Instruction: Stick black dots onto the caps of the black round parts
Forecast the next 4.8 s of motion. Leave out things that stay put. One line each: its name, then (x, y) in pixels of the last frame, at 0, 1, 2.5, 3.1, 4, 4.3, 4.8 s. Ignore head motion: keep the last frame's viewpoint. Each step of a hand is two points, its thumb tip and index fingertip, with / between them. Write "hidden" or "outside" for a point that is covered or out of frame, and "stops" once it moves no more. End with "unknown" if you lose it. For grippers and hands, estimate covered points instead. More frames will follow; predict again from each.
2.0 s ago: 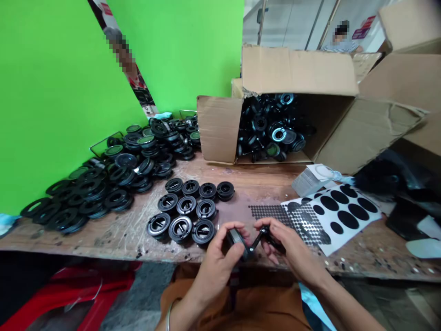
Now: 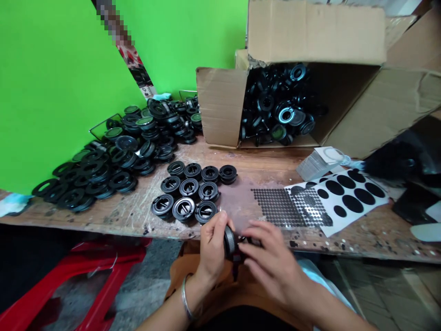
black round part with hinged ring: (236, 243) (235, 230) (243, 239) (244, 247) (242, 245) (242, 247) (240, 248)
left hand: (225, 213)/(232, 233) (219, 206)/(228, 225) (224, 210)/(237, 227) (232, 224)/(243, 235) (233, 217)/(242, 230) (236, 218)/(245, 231) (238, 220)/(246, 232)
right hand: (257, 252)/(245, 242) (266, 214)/(265, 217) (271, 244)/(265, 223) (268, 205)/(266, 210) (260, 226)/(261, 231) (251, 230)/(253, 236) (255, 251)/(243, 242)

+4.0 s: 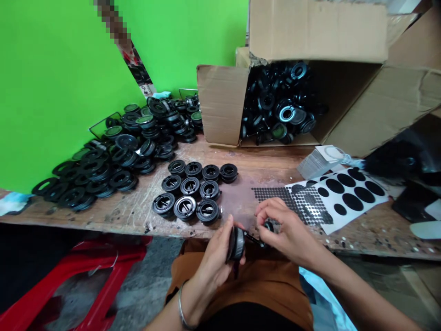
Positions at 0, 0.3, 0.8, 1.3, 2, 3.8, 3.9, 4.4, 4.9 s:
black round part with hinged ring: (243, 243) (244, 245) (242, 246) (241, 233) (243, 231) (242, 262) (236, 259) (239, 208) (230, 192)
clear sheet of small black dots: (288, 204) (288, 204) (288, 204) (288, 204) (288, 204) (288, 204) (288, 204) (298, 210) (312, 215)
white sheet of large black circles: (347, 196) (347, 196) (347, 196) (347, 196) (347, 196) (347, 196) (347, 196) (347, 196) (357, 199)
left hand: (234, 215)/(243, 229) (237, 217)/(246, 229) (239, 219)/(247, 230) (230, 209)/(240, 222) (230, 210)/(239, 219) (228, 218)/(255, 238) (227, 220)/(244, 240) (231, 217)/(252, 200) (230, 205)/(239, 193)
right hand: (261, 224)/(262, 229) (252, 228)/(254, 234) (256, 249)/(244, 240) (268, 202)/(268, 207) (266, 222)/(264, 226) (245, 219)/(232, 206) (248, 215)/(238, 207) (273, 224)/(272, 204) (287, 221)/(287, 204)

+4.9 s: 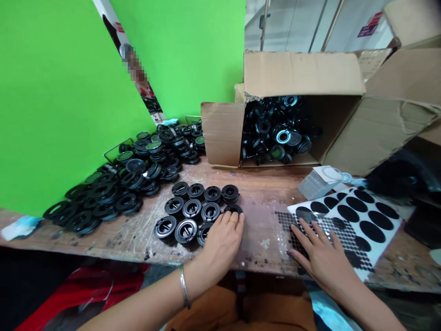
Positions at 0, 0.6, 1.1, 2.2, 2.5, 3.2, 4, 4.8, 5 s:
black round part with hinged ring: hidden hidden (261, 157) (245, 250) (245, 250) (249, 257) (250, 253) (254, 255) (256, 257)
clear sheet of small black dots: (318, 240) (311, 225) stops
left hand: (233, 229)/(242, 215) (248, 252)/(256, 232) (253, 264)/(260, 242) (225, 227)/(238, 242) (226, 225)/(239, 243) (239, 228)/(246, 248) (236, 224)/(244, 244) (242, 230)/(249, 251) (245, 233)/(250, 254)
right hand: (294, 247)/(293, 227) (296, 238)/(289, 219) (256, 159)/(259, 162) (292, 225)/(288, 229) (291, 225)/(287, 228) (260, 258)/(258, 262) (290, 217)/(290, 222) (276, 242)/(277, 247) (271, 245)/(271, 248)

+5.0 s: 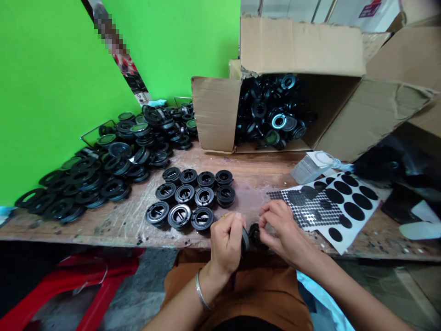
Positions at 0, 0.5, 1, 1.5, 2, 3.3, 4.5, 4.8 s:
black round part with hinged ring: (248, 237) (241, 231) (253, 230) (245, 231) (245, 234) (243, 231) (239, 227) (245, 232)
left hand: (238, 216)/(242, 235) (228, 207)/(233, 224) (262, 241)/(261, 227) (237, 208)/(245, 219) (239, 211)/(247, 221) (238, 208)/(238, 219) (230, 208)/(234, 218) (237, 210)/(239, 220)
right hand: (263, 226)/(262, 229) (261, 236)/(251, 225) (277, 204)/(274, 205) (274, 200)/(272, 203) (257, 219)/(257, 223) (273, 196)/(271, 199) (263, 230)/(251, 222) (271, 230)/(259, 224)

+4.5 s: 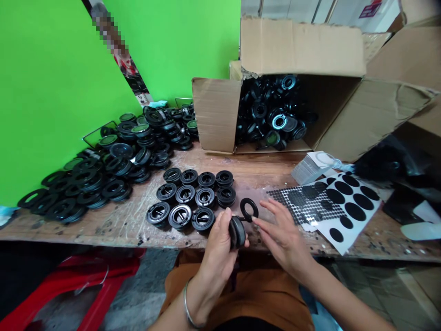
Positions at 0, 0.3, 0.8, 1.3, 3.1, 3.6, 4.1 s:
black round part with hinged ring: (240, 227) (246, 232) (252, 269) (243, 263) (225, 215) stops
left hand: (231, 208)/(235, 218) (238, 210)/(240, 220) (241, 223)/(257, 226) (230, 224)/(251, 234) unknown
right hand: (264, 231)/(253, 222) (272, 230)/(260, 224) (244, 217)/(225, 220) (238, 261)/(221, 239) (257, 118)/(259, 101) unknown

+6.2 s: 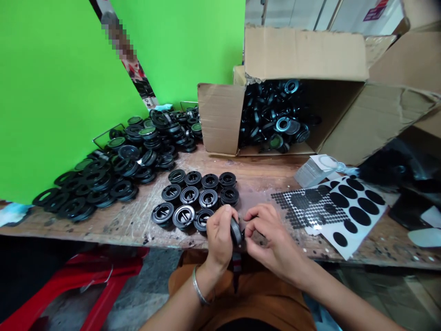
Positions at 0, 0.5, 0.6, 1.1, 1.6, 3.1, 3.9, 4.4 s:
black round part with hinged ring: (239, 233) (240, 235) (239, 235) (236, 227) (236, 226) (258, 241) (248, 239) (248, 262)
left hand: (230, 206)/(237, 227) (233, 208)/(241, 229) (229, 207)/(238, 227) (220, 203)/(230, 221) (220, 203)/(230, 222) (264, 264)/(263, 236) (237, 219)/(248, 225) (239, 235)/(249, 247)
right hand: (248, 239)/(247, 241) (253, 236)/(250, 241) (251, 238)/(247, 242) (278, 194)/(276, 194) (274, 194)/(272, 196) (279, 216)/(276, 221) (274, 198)/(272, 201) (258, 246)/(260, 253)

